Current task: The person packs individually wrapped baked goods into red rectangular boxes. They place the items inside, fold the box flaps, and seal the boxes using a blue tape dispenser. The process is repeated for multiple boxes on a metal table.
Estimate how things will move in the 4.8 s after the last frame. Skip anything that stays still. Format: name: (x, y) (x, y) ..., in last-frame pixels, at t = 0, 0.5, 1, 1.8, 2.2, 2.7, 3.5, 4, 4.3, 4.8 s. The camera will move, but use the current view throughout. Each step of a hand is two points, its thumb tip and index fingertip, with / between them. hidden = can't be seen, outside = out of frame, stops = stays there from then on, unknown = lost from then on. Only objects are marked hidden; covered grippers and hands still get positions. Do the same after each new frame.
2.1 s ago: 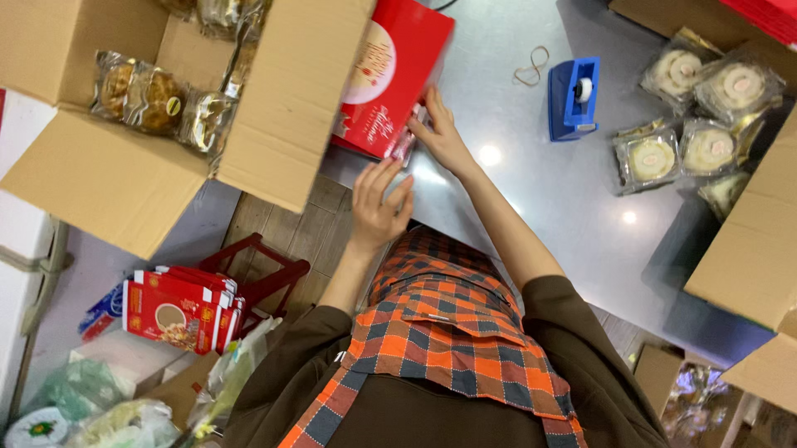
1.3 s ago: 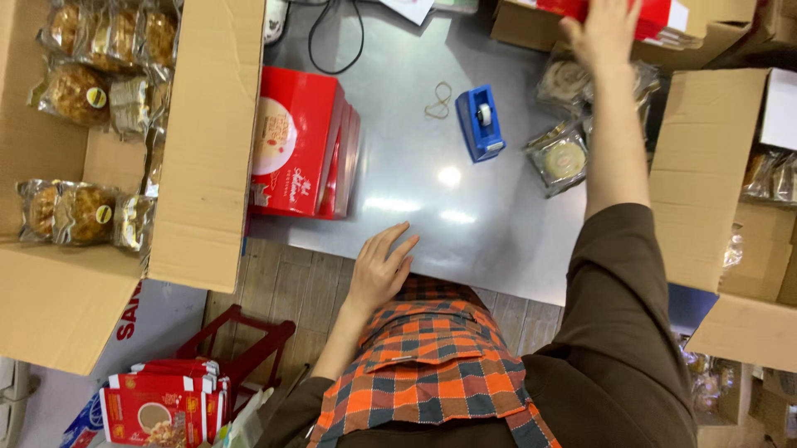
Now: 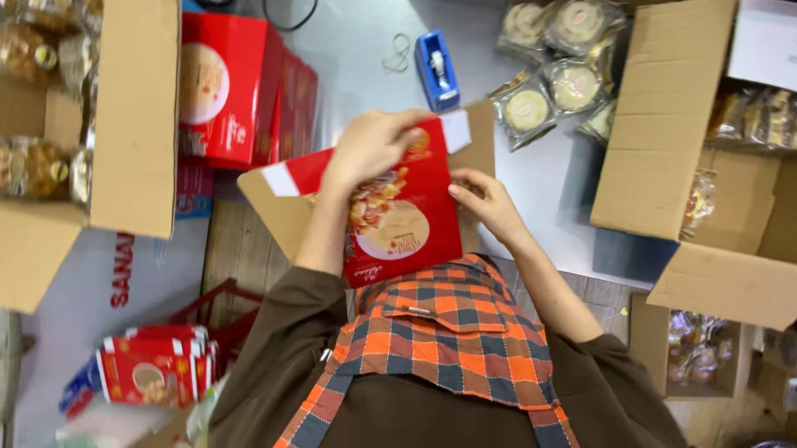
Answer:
red mooncake gift box: (389, 205) (421, 208) (413, 214) (479, 187) (462, 216) (464, 205) (440, 178) (408, 150) (399, 132) (399, 131)
left hand: (422, 127)/(435, 108) (449, 213)/(449, 123) (424, 192)/(406, 169) (427, 118)/(422, 109) (407, 134)/(414, 144) (441, 141)/(438, 132) (436, 172)/(436, 100) (416, 178)/(393, 133) (415, 158)/(381, 126) (421, 160)/(395, 106)
right hand: (450, 189)/(447, 173) (472, 179)/(469, 152) (515, 185)/(520, 167) (581, 141)/(568, 126) (536, 155)/(528, 158) (528, 148)/(531, 135) (495, 155)/(511, 107) (449, 74)/(453, 73) (461, 93)/(462, 97) (485, 91)/(491, 91)

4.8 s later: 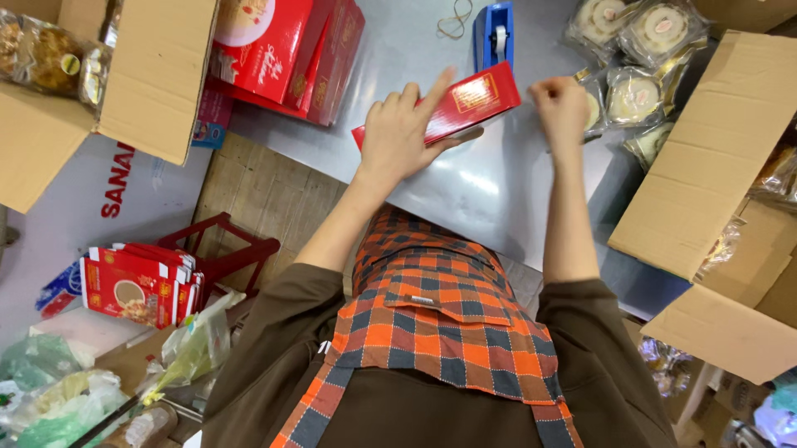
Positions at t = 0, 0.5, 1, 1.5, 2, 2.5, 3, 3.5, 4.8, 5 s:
red mooncake gift box: (442, 109) (443, 111) (448, 123) (451, 115) (408, 115) (419, 120) (483, 114) (499, 109) (511, 109) (520, 110)
left hand: (457, 146)/(445, 81) (459, 142)/(466, 85) (461, 149)/(472, 97) (460, 147)/(477, 90) (418, 143)/(426, 84) (428, 144)/(435, 88) (473, 144)/(499, 69) (448, 148)/(431, 97) (478, 147)/(472, 121) (471, 148)/(468, 102)
right hand: (534, 85)/(540, 86) (498, 110)/(556, 59) (497, 104)/(550, 64) (499, 119)/(527, 85) (533, 72)/(531, 64) (497, 84)/(501, 88) (520, 98)/(538, 71) (505, 137)/(506, 124) (543, 147)/(592, 127) (590, 144)/(558, 134)

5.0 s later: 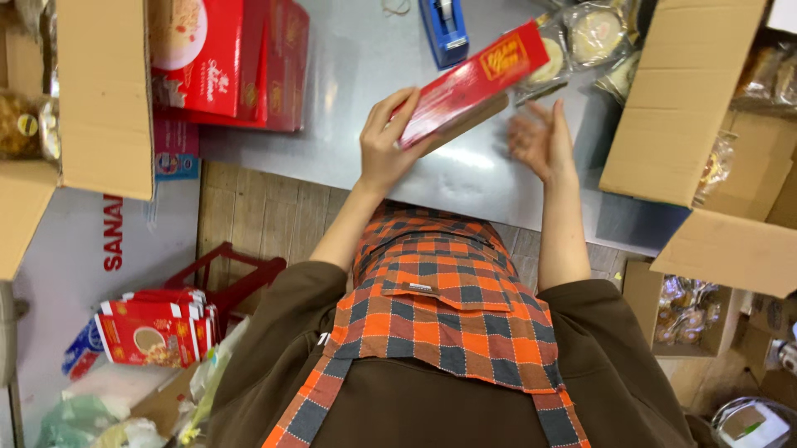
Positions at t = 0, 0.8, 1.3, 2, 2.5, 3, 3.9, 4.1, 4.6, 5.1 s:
red mooncake gift box: (471, 87) (559, 84) (548, 108) (507, 119) (513, 134) (521, 139) (537, 128) (533, 117) (514, 94) (392, 138)
pair of wrapped brown mooncakes: hidden hidden hidden hidden hidden (777, 66) (655, 126) (668, 116) (500, 140) (416, 152)
wrapped white mooncake: (548, 60) (548, 60) (548, 60) (548, 60) (548, 60) (548, 60) (548, 60) (548, 60) (548, 60) (533, 65)
left hand: (435, 135)/(418, 92) (441, 115)/(436, 90) (474, 115)/(468, 96) (438, 121)/(431, 106) (451, 126)/(436, 106) (452, 129)/(448, 112) (487, 84)/(510, 90) (483, 74)/(509, 74) (457, 99)/(471, 95) (425, 137)/(443, 128)
right hand: (557, 104)/(525, 103) (609, 175)/(613, 145) (578, 199)/(625, 133) outside (757, 44)/(774, 48) outside (695, 89)/(682, 106) (743, 69)/(715, 97) (670, 117)/(676, 114) (536, 78)/(525, 102)

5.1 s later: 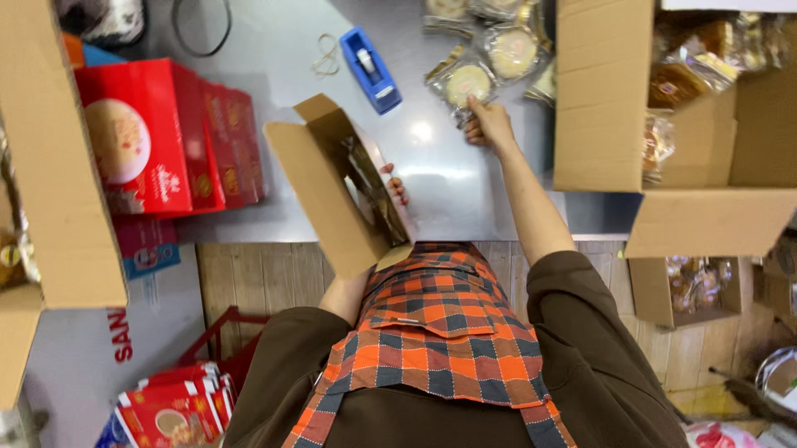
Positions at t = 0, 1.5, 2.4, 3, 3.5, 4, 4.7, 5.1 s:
red mooncake gift box: (342, 187) (403, 203) (338, 151) (295, 152) (295, 152) (295, 152) (327, 144) (320, 150)
wrapped white mooncake: (466, 85) (351, 200) (355, 134) (358, 126) (360, 120) stops
wrapped brown mooncake: hidden hidden hidden hidden hidden (306, 179) (328, 219) (334, 200)
left hand: (375, 177)/(392, 164) (349, 198)/(368, 189) (309, 181)/(299, 153) unknown
right hand: (471, 97)/(467, 120) (352, 200)/(354, 196) (340, 109)/(337, 69) (283, 130)/(264, 102) (310, 153)/(301, 137) (354, 113)/(350, 83) (365, 91)/(348, 82) (345, 83)/(326, 76)

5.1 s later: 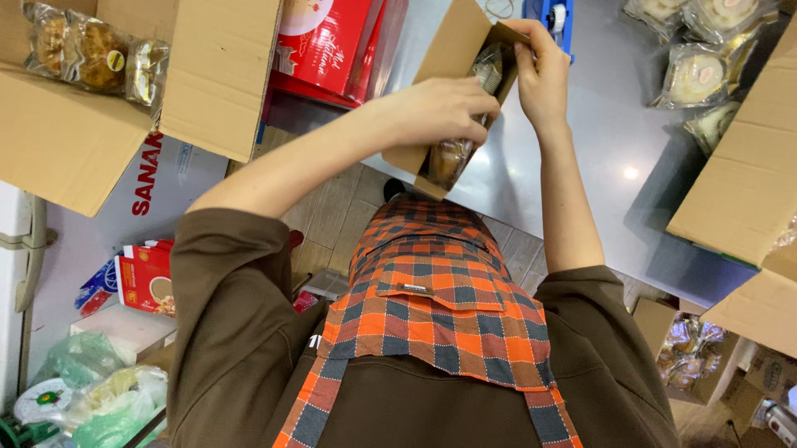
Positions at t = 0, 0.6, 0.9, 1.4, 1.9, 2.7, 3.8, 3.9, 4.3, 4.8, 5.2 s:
red mooncake gift box: (458, 97) (461, 106) (479, 128) (520, 112) (509, 110) (505, 112) (443, 89) (441, 92) stops
wrapped white mooncake: (488, 68) (497, 114) (498, 150) hidden hidden hidden hidden hidden hidden hidden hidden
wrapped brown mooncake: (451, 156) (433, 146) (442, 147) hidden hidden hidden hidden hidden hidden hidden hidden
left hand: (461, 138)/(472, 137) (397, 138)/(384, 95) (415, 132)/(417, 117) (469, 109)/(454, 96) (485, 142)/(518, 69) (495, 138)/(513, 76) (459, 118)/(481, 68) (458, 118)/(480, 69) (471, 110)/(474, 63) stops
right hand: (522, 40)/(509, 23) (543, 103)/(542, 65) (552, 149)/(554, 124) (579, 146)/(577, 129) (512, 144)/(546, 84) (504, 142)/(526, 82) (527, 76)/(527, 78) (527, 75)/(527, 79) (533, 91)/(537, 72) (503, 95)/(544, 59) (494, 102)/(527, 68)

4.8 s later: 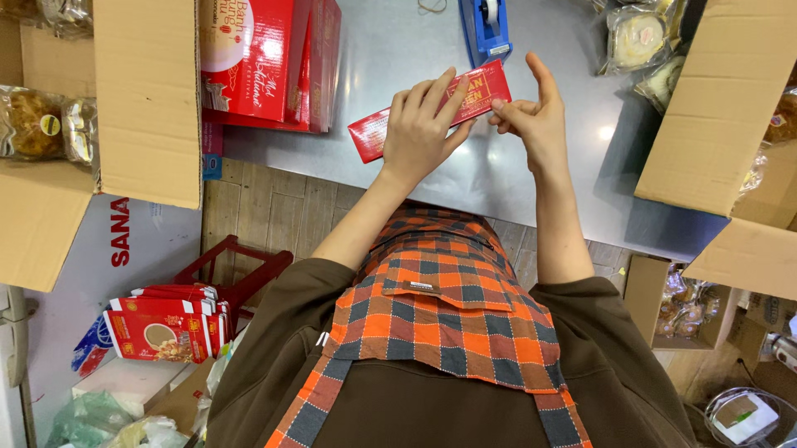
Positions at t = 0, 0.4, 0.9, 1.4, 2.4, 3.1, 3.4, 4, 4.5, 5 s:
red mooncake gift box: (430, 112) (431, 114) (434, 113) (434, 113) (452, 107) (460, 100) (458, 97) (466, 93) (446, 103) (429, 51)
left hand: (468, 120)/(463, 79) (469, 122)/(465, 81) (473, 122)/(470, 80) (471, 126)/(468, 81) (425, 150)/(407, 134) (420, 161)/(420, 145) (427, 153)/(424, 134) (442, 139)/(424, 128) (415, 125)/(389, 85) (297, 146)/(243, 99)
right hand: (496, 101)/(530, 57) (486, 107)/(513, 68) (492, 117)/(520, 58) (497, 108)/(502, 60) (538, 65)/(546, 64) (432, 150)/(430, 159) (434, 147)/(433, 151) (453, 143)/(450, 156) (452, 152)/(426, 148) (483, 78)/(462, 58)

